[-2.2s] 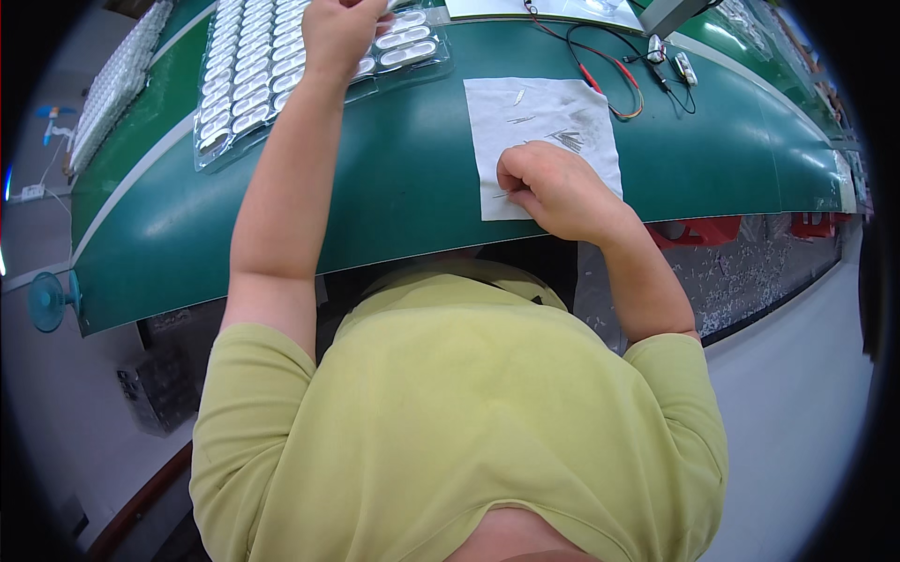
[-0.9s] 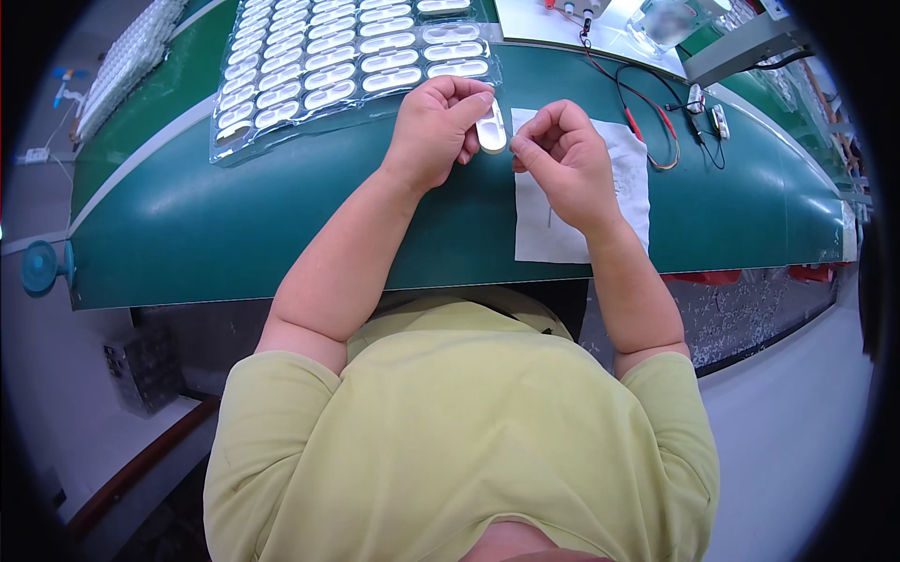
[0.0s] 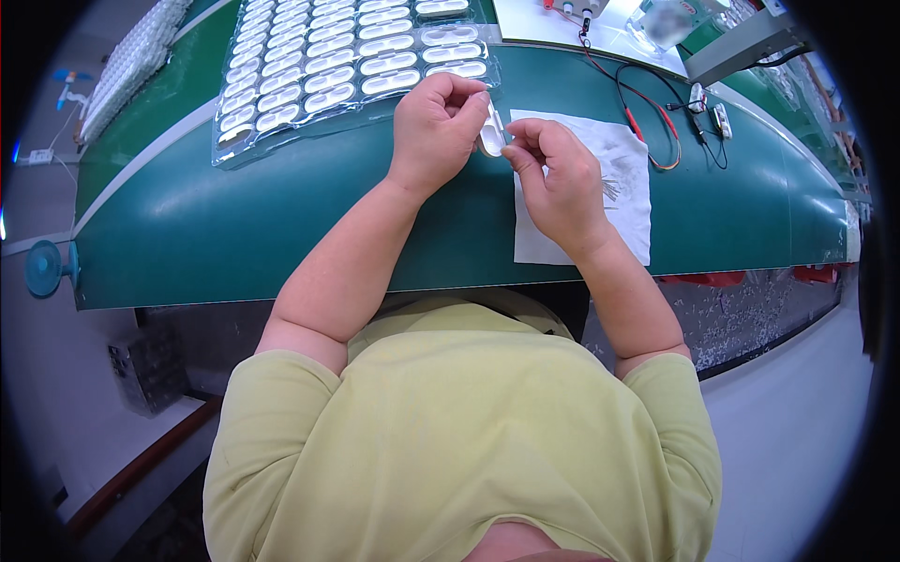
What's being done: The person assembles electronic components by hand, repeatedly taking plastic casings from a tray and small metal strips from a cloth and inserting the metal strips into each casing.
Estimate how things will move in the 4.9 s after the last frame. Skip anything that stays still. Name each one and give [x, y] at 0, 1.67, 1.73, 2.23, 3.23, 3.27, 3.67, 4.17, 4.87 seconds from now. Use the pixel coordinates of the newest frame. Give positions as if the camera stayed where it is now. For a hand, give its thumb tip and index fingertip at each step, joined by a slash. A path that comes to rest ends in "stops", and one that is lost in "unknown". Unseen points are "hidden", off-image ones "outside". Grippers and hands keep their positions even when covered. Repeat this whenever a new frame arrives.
white oval plastic casing: [491, 131] [430, 16] [431, 7] hidden hidden hidden hidden hidden hidden
white oval plastic casing: hidden hidden hidden hidden [423, 38] [425, 43] [476, 110] [474, 113] [478, 117]
left hand: [486, 96]/[483, 92] [413, 6]/[414, 4] outside [420, 6]/[419, 3] [408, 33]/[408, 27] [408, 43]/[410, 35] [466, 100]/[472, 83] [472, 93]/[480, 84] [479, 99]/[482, 79]
right hand: [512, 150]/[515, 133] [558, 101]/[553, 99] [557, 101]/[550, 99] [623, 101]/[618, 96] [582, 203]/[565, 185] [582, 203]/[565, 185] [555, 113]/[548, 111] [501, 130]/[515, 121] [501, 142]/[509, 127]

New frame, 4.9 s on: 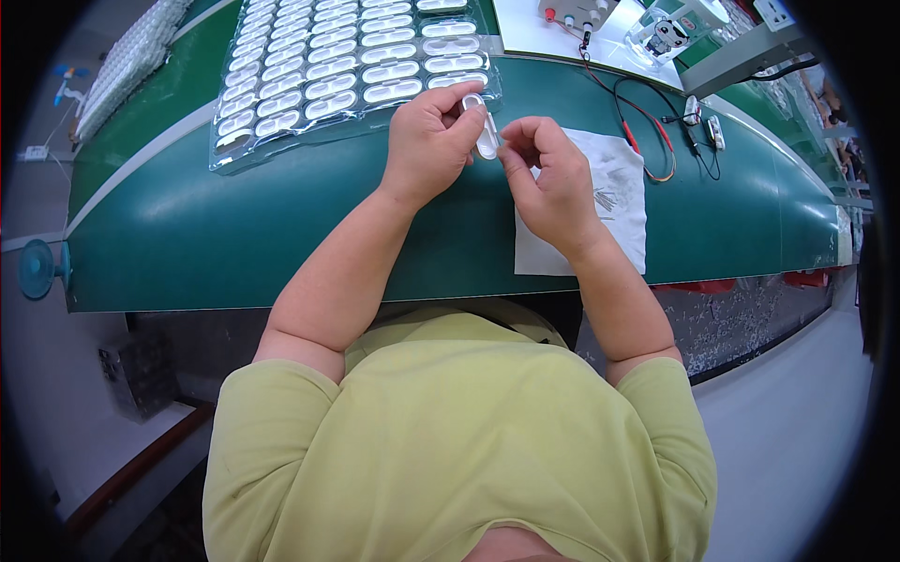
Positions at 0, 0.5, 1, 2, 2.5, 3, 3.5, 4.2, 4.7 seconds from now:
white oval plastic casing: hidden hidden hidden hidden hidden [458, 96] [484, 128] [489, 133] [489, 137]
left hand: [483, 110]/[486, 90] [495, 120]/[500, 103] [491, 114]/[497, 99] [421, 2]/outside outside [444, 87]/[458, 72] [482, 108]/[491, 99] stops
right hand: [504, 153]/[511, 138] [507, 148]/[506, 127] [528, 122]/[523, 108] [568, 98]/[560, 100] [588, 200]/[584, 187] [582, 196]/[575, 187] [516, 145]/[507, 132] [508, 154]/[527, 146] [508, 158]/[511, 128]

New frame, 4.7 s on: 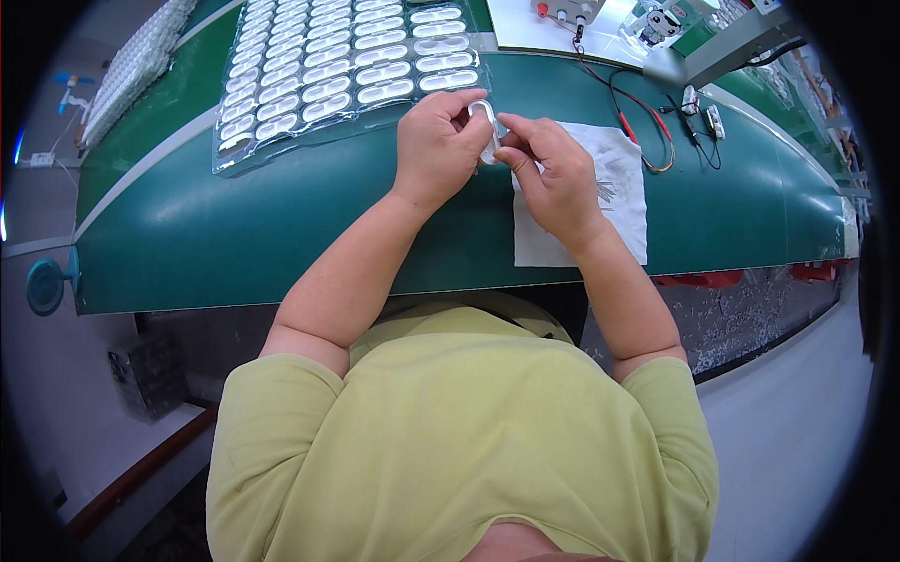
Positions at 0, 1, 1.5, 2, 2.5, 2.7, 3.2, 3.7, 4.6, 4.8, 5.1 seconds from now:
white oval plastic casing: [485, 132] [492, 140] [455, 86] hidden hidden hidden hidden hidden hidden hidden hidden
white oval plastic casing: hidden hidden hidden hidden hidden hidden [468, 117] [490, 139] stops
thin metal strip: hidden hidden hidden hidden hidden hidden hidden hidden hidden [582, 169] [513, 149]
left hand: [480, 110]/[481, 95] [492, 119]/[497, 104] [446, 69]/[455, 59] [408, 2]/[406, 0] outside outside [453, 101]/[471, 88] [483, 122]/[494, 124] [473, 118]/[481, 119] [484, 123]/[492, 123] [483, 122]/[491, 123]
right hand: [505, 152]/[506, 122] [515, 145]/[507, 125] [533, 129]/[531, 115] [525, 135]/[525, 125] [525, 141]/[523, 132] [556, 115]/[552, 108] [582, 210]/[580, 197] [584, 202]/[581, 190] [587, 217]/[585, 209] [587, 174]/[579, 169] [517, 152]/[505, 139]

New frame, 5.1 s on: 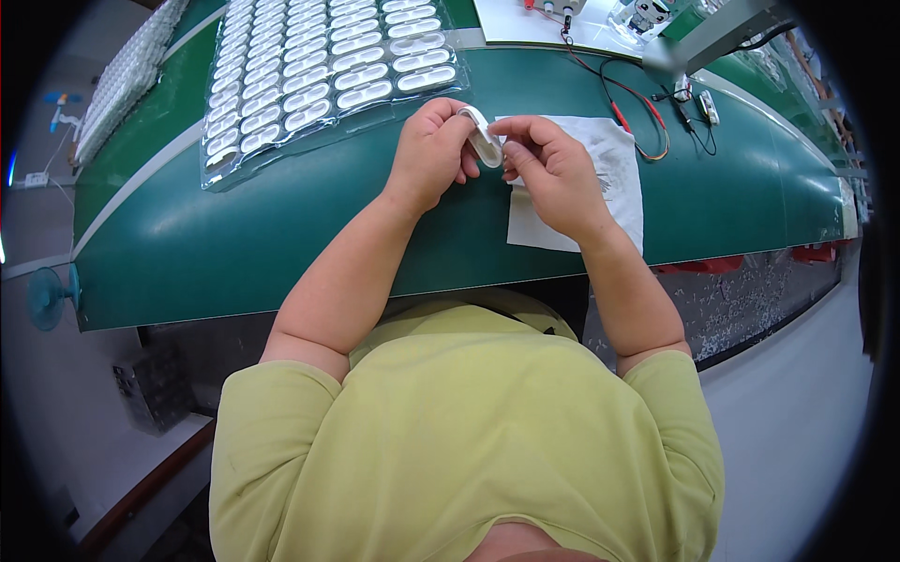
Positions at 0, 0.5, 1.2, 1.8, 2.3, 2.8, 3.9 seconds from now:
left hand: [472, 119]/[481, 119] [480, 112]/[479, 112] [480, 117]/[476, 106] [488, 121]/[484, 110] [490, 125]/[488, 118] [483, 118]/[481, 109] [369, 5]/[363, 6]
right hand: [507, 147]/[494, 135] [505, 152]/[520, 146] [508, 161]/[516, 156] [504, 152]/[504, 130] [507, 152]/[504, 131] [537, 121]/[526, 112] [532, 125]/[525, 121]

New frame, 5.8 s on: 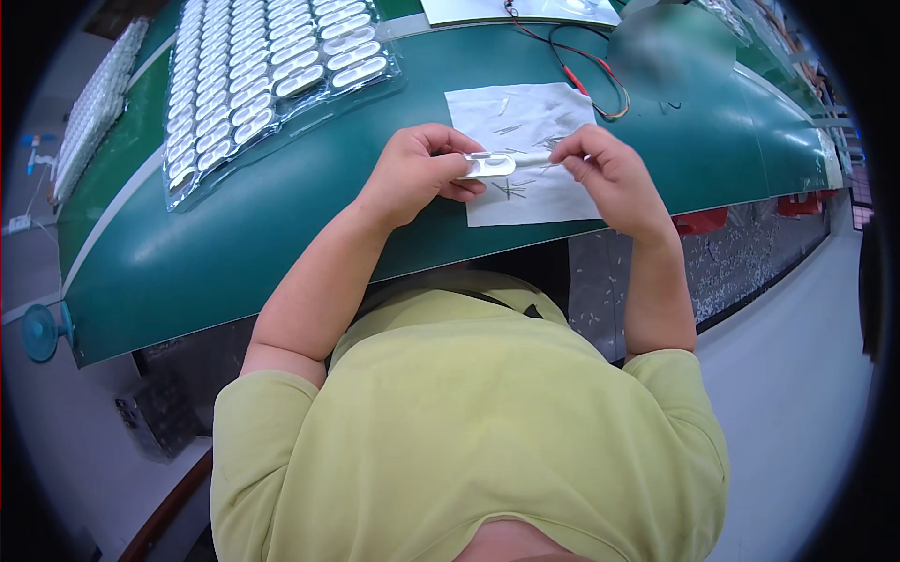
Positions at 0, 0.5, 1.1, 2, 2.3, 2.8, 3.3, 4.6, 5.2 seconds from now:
white oval plastic casing: [485, 166] [450, 145] [455, 140] [452, 136] [445, 139] [441, 154] [442, 151] [310, 105] [303, 105]
thin metal strip: [550, 163] [474, 145] [474, 155] [465, 145] [458, 147] hidden hidden hidden hidden
left hand: [471, 163]/[481, 155] [450, 124]/[455, 115] [454, 122]/[450, 117] [449, 118]/[445, 114] [444, 123]/[440, 118] [443, 131]/[440, 124] [445, 126]/[441, 119] [293, 101]/[290, 100] [291, 83]/[292, 75]
right hand: [557, 171]/[550, 162] [481, 153]/[487, 140] [482, 157]/[496, 146] [474, 162]/[470, 128] [466, 163]/[461, 132] [460, 159]/[457, 138] [470, 162]/[461, 136] [523, 135]/[522, 108] [558, 165]/[555, 157]

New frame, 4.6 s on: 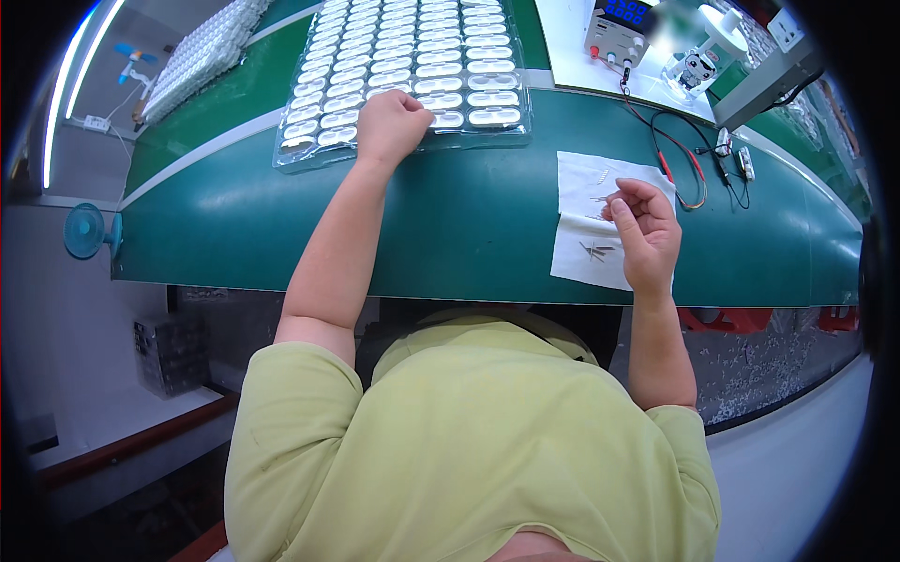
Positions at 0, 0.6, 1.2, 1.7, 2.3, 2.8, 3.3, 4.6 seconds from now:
white oval plastic casing: [439, 101] [439, 101] [439, 101] [439, 101] [442, 76] [521, 129] [518, 139] [537, 154]
thin metal strip: hidden hidden hidden hidden [623, 188] [543, 150] [535, 158] hidden
left hand: [419, 111]/[415, 109] [419, 94]/[421, 87] [418, 94]/[420, 87] [413, 90]/[414, 88] [428, 84]/[429, 76] [508, 124]/[524, 109] [512, 124]/[530, 119] [521, 143]/[526, 128]
right hand: [617, 204]/[621, 181] [637, 238]/[636, 231] [633, 237]/[634, 228] [633, 232]/[634, 228] [636, 184]/[634, 176] [549, 150]/[532, 139] [540, 161]/[552, 154] [547, 180]/[543, 158]

